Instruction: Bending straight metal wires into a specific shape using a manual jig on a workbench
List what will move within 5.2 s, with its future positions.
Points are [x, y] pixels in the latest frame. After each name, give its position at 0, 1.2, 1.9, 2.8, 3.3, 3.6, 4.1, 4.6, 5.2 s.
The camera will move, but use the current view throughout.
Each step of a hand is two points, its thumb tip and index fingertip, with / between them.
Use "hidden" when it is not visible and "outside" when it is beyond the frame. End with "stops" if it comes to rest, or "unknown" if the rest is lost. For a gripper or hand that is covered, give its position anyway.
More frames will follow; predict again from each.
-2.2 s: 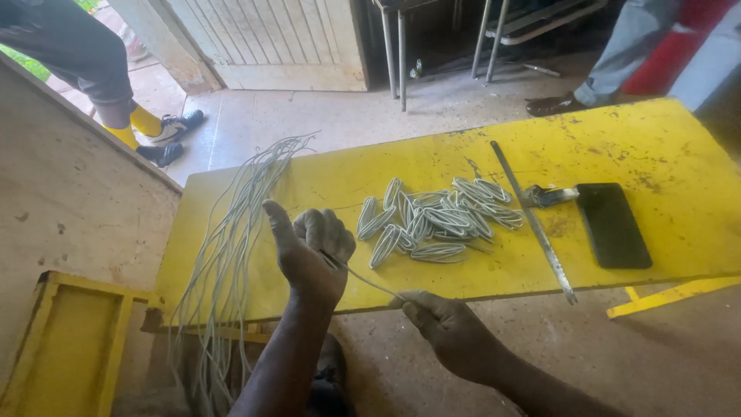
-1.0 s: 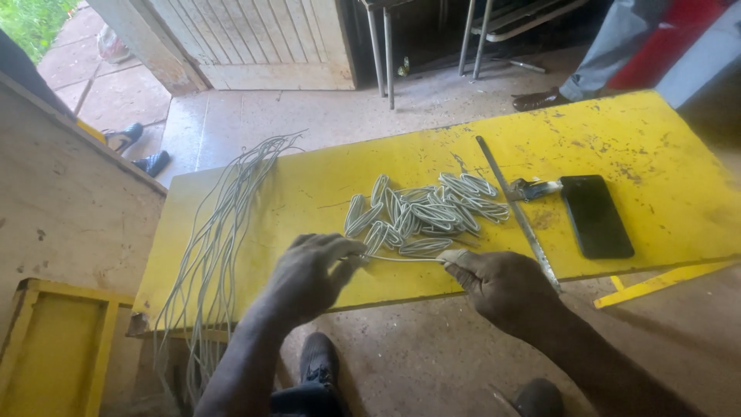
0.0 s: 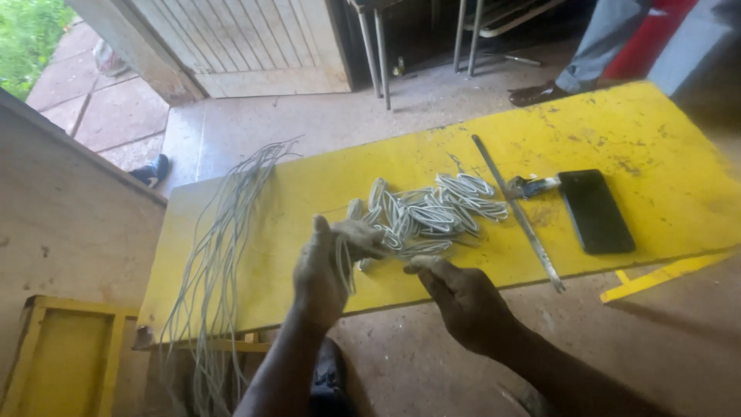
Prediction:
grey metal wire: [347, 261] [306, 238] [350, 230] [333, 249] [329, 237] [368, 260] [368, 241] [354, 245] [342, 272]
left hand: [320, 222]/[371, 250] [283, 217]/[295, 233] [343, 229]/[350, 231] [298, 220]/[356, 244] [298, 210]/[333, 228] [359, 269]/[364, 258] [359, 232]/[365, 239] [332, 217]/[382, 244] [263, 217]/[326, 255]
right hand: [422, 273]/[407, 270] [440, 272]/[425, 262] [459, 241]/[447, 236] [410, 294]/[392, 303] [415, 288]/[400, 294] [446, 263]/[458, 276] [441, 267]/[436, 273] [424, 273]/[413, 250] [389, 337]/[379, 371]

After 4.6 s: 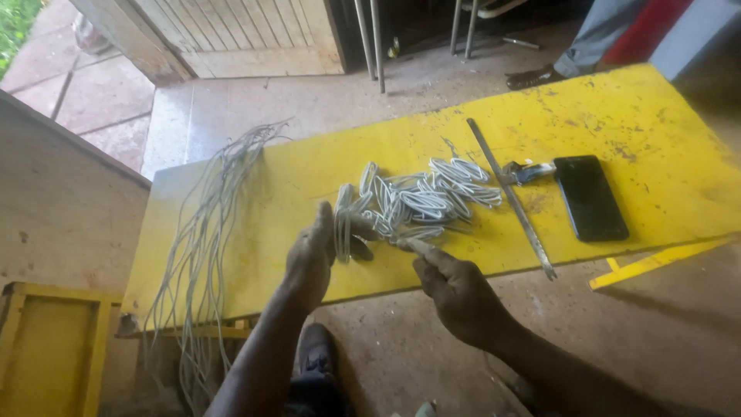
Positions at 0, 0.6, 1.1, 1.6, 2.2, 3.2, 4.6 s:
grey metal wire: [345, 235] [333, 264] [352, 236] [378, 240] [326, 244] [349, 251] [351, 270]
left hand: [322, 207]/[374, 234] [250, 207]/[316, 246] [346, 250]/[347, 237] [374, 257]/[370, 254] [296, 205]/[350, 224] [333, 217]/[348, 240] [321, 223]/[373, 263]
right hand: [417, 263]/[406, 240] [381, 328]/[371, 363] [434, 253]/[440, 273] [452, 236]/[448, 240] [410, 274]/[390, 282] [410, 275]/[406, 281] [394, 282]/[410, 315]

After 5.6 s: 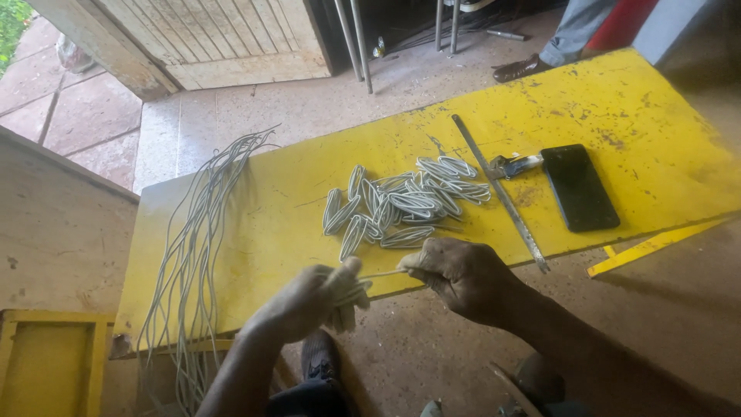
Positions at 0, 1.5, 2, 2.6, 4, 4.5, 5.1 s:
grey metal wire: [351, 292] [377, 295] [370, 294] [388, 304] [382, 302] [374, 303] [456, 188]
left hand: [351, 261]/[359, 307] [336, 236]/[372, 269] [339, 236]/[384, 277] [385, 261]/[389, 288] [346, 251]/[396, 288] [337, 279]/[391, 312] [357, 226]/[371, 234]
right hand: [413, 271]/[415, 275] [377, 322]/[363, 251] [383, 291]/[406, 330] [395, 313]/[406, 338] [380, 325]/[405, 333] [386, 322]/[397, 336] [461, 198]/[475, 220]

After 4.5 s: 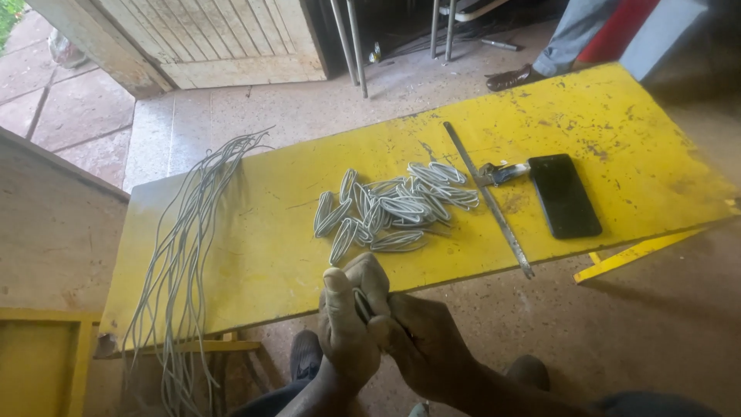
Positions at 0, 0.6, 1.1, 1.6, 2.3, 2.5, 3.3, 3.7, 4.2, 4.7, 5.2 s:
grey metal wire: [364, 306] [446, 194] [428, 202] stops
grey metal wire: hidden hidden hidden [188, 249] [205, 228] [232, 222] [393, 272] [412, 218] [399, 240] [395, 239] [379, 238]
left hand: [328, 281]/[381, 314] [349, 229]/[363, 238] [293, 231]/[293, 227] [202, 256]/[215, 258] [207, 226]/[218, 216] [233, 224]/[245, 212] [343, 284]/[341, 273] [270, 248]/[287, 235] [321, 246]/[331, 230] [316, 231]/[324, 223] [283, 218]/[342, 223]
right hand: [375, 324]/[386, 339] [452, 204]/[465, 226] [444, 214]/[458, 213] [453, 212]/[460, 190] [456, 206]/[462, 200] [456, 204]/[463, 198] [413, 281]/[437, 276] [469, 226]/[478, 225] [420, 257]/[423, 247] [417, 253]/[441, 279] [419, 250]/[444, 261]

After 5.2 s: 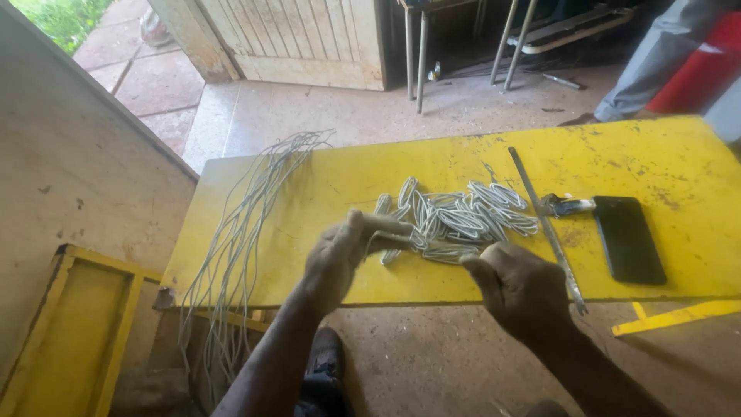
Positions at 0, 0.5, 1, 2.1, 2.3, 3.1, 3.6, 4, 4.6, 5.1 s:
grey metal wire: [434, 247] [397, 293] [406, 269] [383, 287] [378, 269] [388, 256] [415, 262] [424, 252] [414, 238] [366, 250]
left hand: [354, 210]/[405, 226] [332, 227]/[381, 275] [401, 238]/[421, 243] [336, 203]/[361, 254] [325, 207]/[368, 239] [340, 210]/[376, 243] [388, 261]/[393, 266] [394, 249]/[400, 253] [385, 225]/[416, 219] [282, 203]/[353, 239]
right hand: [469, 266]/[490, 282] [409, 310]/[417, 324] [415, 296]/[434, 322] [408, 323]/[407, 328] [417, 309]/[414, 302] [440, 296]/[433, 279] [462, 282]/[472, 286] [468, 274]/[471, 258] [450, 273]/[451, 280] [435, 290]/[422, 291]

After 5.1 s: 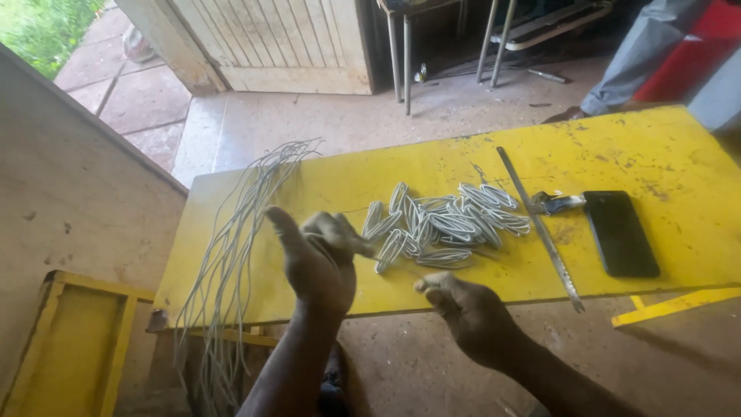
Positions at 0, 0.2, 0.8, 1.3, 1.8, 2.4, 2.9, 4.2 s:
grey metal wire: [359, 257] [344, 278] [401, 249] [399, 249] [385, 240] [341, 259] [355, 258] [396, 252]
left hand: [270, 215]/[344, 247] [225, 217]/[293, 241] [355, 263]/[365, 259] [366, 266]/[375, 262] [347, 216]/[366, 226] [301, 217]/[368, 249] [308, 216]/[365, 247] [378, 236]/[393, 257]
right hand: [431, 292]/[418, 294] [389, 333]/[377, 340] [465, 265]/[480, 275] [474, 254]/[483, 261] [423, 302]/[405, 283] [421, 298]/[404, 296] [412, 306]/[396, 297] [431, 284]/[415, 282]

